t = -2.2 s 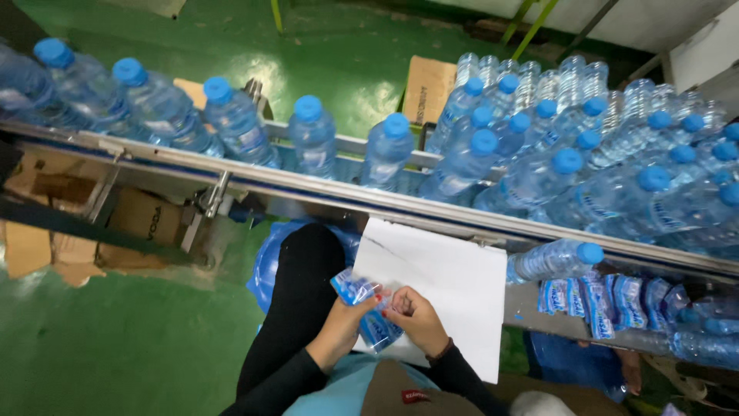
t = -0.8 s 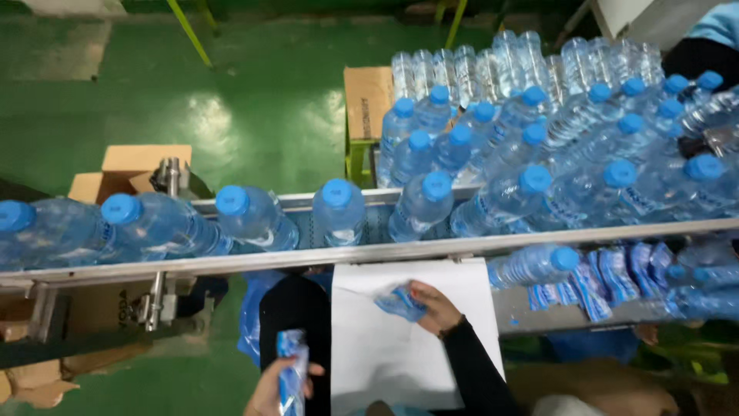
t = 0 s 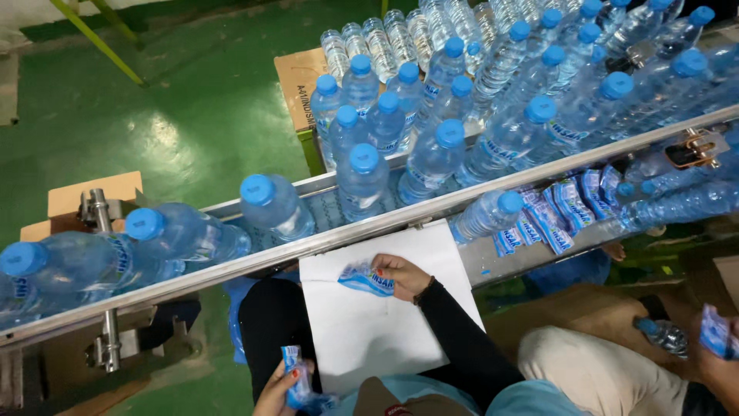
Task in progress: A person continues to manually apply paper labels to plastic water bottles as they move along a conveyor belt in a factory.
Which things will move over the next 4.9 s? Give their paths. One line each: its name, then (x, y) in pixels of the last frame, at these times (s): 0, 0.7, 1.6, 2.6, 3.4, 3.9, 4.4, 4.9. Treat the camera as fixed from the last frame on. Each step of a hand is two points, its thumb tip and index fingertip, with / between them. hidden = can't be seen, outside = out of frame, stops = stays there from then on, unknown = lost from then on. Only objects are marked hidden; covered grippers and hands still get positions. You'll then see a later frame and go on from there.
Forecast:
bunch of blue bottle labels: (300, 381) (303, 381) (311, 375) (349, 349) (354, 361) (365, 355) (352, 360) (342, 356)
blue sleeve label: (366, 278) (384, 271) (521, 130) (415, 167) hidden hidden hidden hidden
blue sleeve label: hidden hidden hidden (365, 342) (383, 281) (533, 202) (465, 140) (408, 175)
left hand: (302, 371)/(306, 352) (284, 368)/(312, 349) (305, 362)/(320, 354) (342, 343)/(350, 327) (352, 345)/(352, 338) (358, 366)/(364, 342) (343, 364)/(370, 341) (347, 349)/(350, 331)
right hand: (374, 276)/(372, 275) (394, 265)/(390, 265) (515, 134)/(561, 111) (365, 350)/(355, 349) (404, 300)/(402, 289) (542, 213)/(543, 222) (462, 154)/(500, 124) (387, 298)/(398, 261)

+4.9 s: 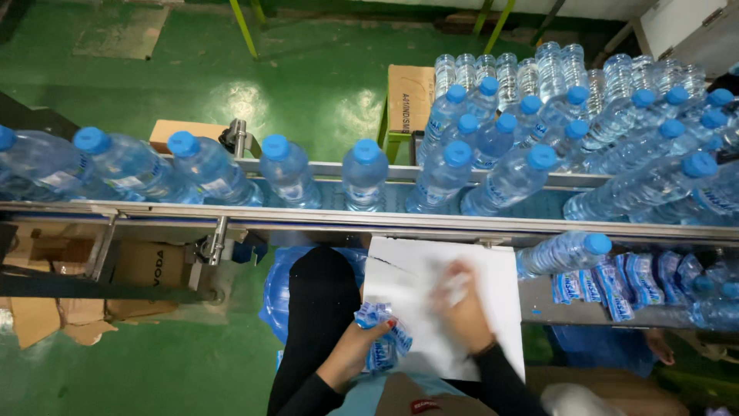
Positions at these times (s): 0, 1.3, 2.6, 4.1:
blue sleeve label: hidden (538, 184) (400, 188) hidden
right hand: (443, 295)/(461, 266) (524, 185)/(585, 163) (418, 323)/(416, 323) (406, 330)/(402, 331)

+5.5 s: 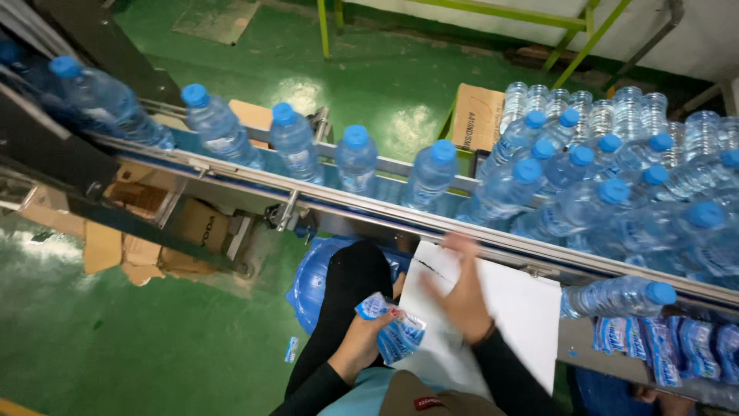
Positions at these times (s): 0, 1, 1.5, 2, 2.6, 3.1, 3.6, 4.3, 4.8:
bunch of blue bottle labels: (393, 328) (412, 269) (445, 145) (286, 179) (287, 326) (346, 329) (437, 295) (471, 342) (468, 347)
clear water bottle with blue cap: (574, 211) (574, 211) (425, 179) (344, 175) (322, 341) (369, 324) (471, 352) (493, 352) (625, 369)
blue sleeve label: hidden (610, 278) (690, 328) outside (727, 194) (581, 215) (524, 208) stops
blue sleeve label: hidden hidden hidden hidden hidden hidden (473, 362) (514, 391) (645, 400)
left hand: (397, 318)/(400, 316) (442, 276)/(430, 267) (449, 168)/(434, 136) (339, 180)/(315, 159) (287, 306)/(283, 307) (371, 354)/(362, 322) (455, 357)/(459, 299) (489, 380)/(486, 350) (492, 357)/(500, 348)
right hand: (422, 283)/(460, 244) (614, 300)/(609, 298) (675, 343)/(666, 352) (735, 306)/(732, 317) (679, 208)/(678, 217) (523, 227)/(616, 207) (477, 385)/(500, 321) (481, 394)/(513, 383) (632, 378)/(650, 400)

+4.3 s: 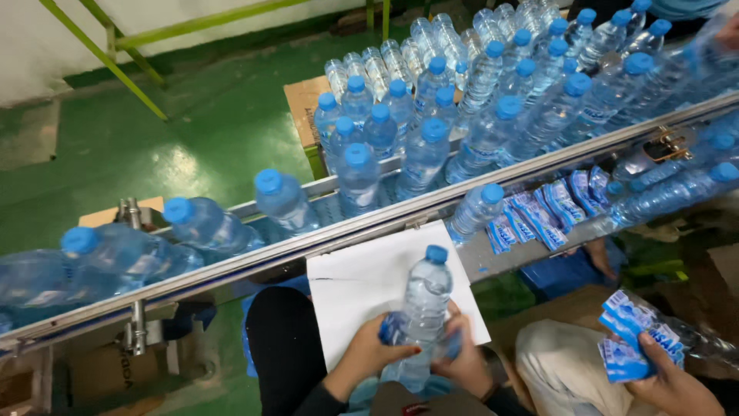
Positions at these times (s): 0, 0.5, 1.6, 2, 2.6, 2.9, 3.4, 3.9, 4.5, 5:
bunch of blue bottle labels: (393, 329) (395, 334) (353, 354) (353, 354) (353, 353) (351, 348) (340, 340) (337, 348) (325, 363) (316, 357)
clear water bottle with blue cap: (423, 318) (530, 257) (546, 222) stops
blue sleeve label: (450, 343) (548, 276) (485, 154) (397, 153) (342, 186) (313, 201) hidden hidden hidden hidden
blue sleeve label: hidden hidden hidden hidden hidden hidden hidden (357, 344) (157, 274) (95, 326)
left hand: (420, 355)/(411, 325) (416, 329)/(421, 315) (355, 341)/(363, 332) (351, 340)/(362, 332) (349, 342)/(361, 332) (347, 336)/(357, 329) (349, 332)/(346, 325) (334, 340)/(339, 321) (321, 354)/(330, 338) (319, 340)/(311, 334)
right hand: (427, 366)/(446, 337) (530, 266)/(552, 274) (476, 171)/(481, 180) (388, 171)/(411, 148) (329, 188)/(359, 145) (304, 222)/(346, 163) (358, 350)/(363, 337) (351, 342)/(355, 337) (305, 197)/(316, 206) (319, 327)/(322, 291)

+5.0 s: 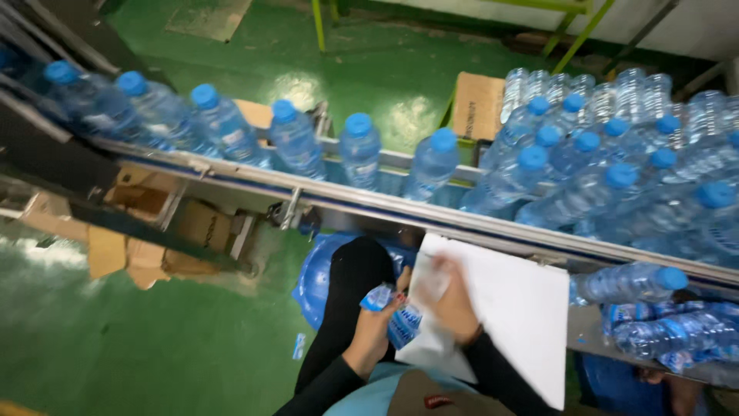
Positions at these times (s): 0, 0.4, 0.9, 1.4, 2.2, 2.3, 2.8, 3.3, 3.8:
bunch of blue bottle labels: (393, 314) (415, 323) (400, 320) (410, 320) (395, 320) (398, 318) (423, 328) (391, 320) (346, 307)
blue sleeve label: hidden (526, 250) (486, 192) (303, 160) (303, 160) (303, 160) hidden hidden hidden
blue sleeve label: hidden hidden hidden (433, 300) (443, 179) (440, 186) (440, 186) hidden hidden
blue sleeve label: hidden hidden hidden hidden hidden hidden (440, 326) (525, 280) (482, 291)
left hand: (403, 302)/(397, 293) (418, 313)/(424, 303) (402, 305)/(407, 299) (420, 308)/(406, 275) (401, 306)/(403, 302) (400, 311)/(406, 299) (434, 321)/(429, 307) (396, 303)/(402, 302) (343, 278)/(362, 277)
right hand: (415, 291)/(432, 263) (550, 267)/(535, 276) (473, 207)/(534, 177) (451, 310)/(448, 305) (432, 204)/(494, 167) (433, 242)/(478, 205) (446, 334)/(444, 338) (543, 294)/(536, 293) (494, 299)/(498, 294)

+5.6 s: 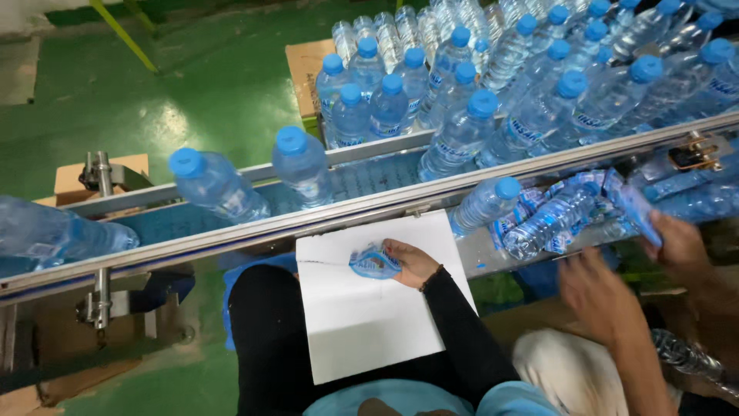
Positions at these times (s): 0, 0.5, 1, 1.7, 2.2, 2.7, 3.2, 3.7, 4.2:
bunch of blue bottle labels: hidden hidden (409, 381) (286, 357) (302, 358) (334, 346) (325, 347) (307, 337) (303, 340)
blue sleeve label: (374, 262) (368, 264) (373, 252) (582, 69) (473, 131) (415, 155) (415, 155) hidden hidden
blue sleeve label: hidden hidden hidden hidden hidden hidden (342, 326) (495, 104) (423, 155)
right hand: (384, 250)/(383, 252) (377, 254)/(374, 254) (382, 245)/(377, 244) (581, 92)/(583, 98) (452, 145)/(518, 82) (349, 383)/(356, 331) (352, 335)/(355, 330) (494, 114)/(511, 122) (400, 184)/(474, 144)

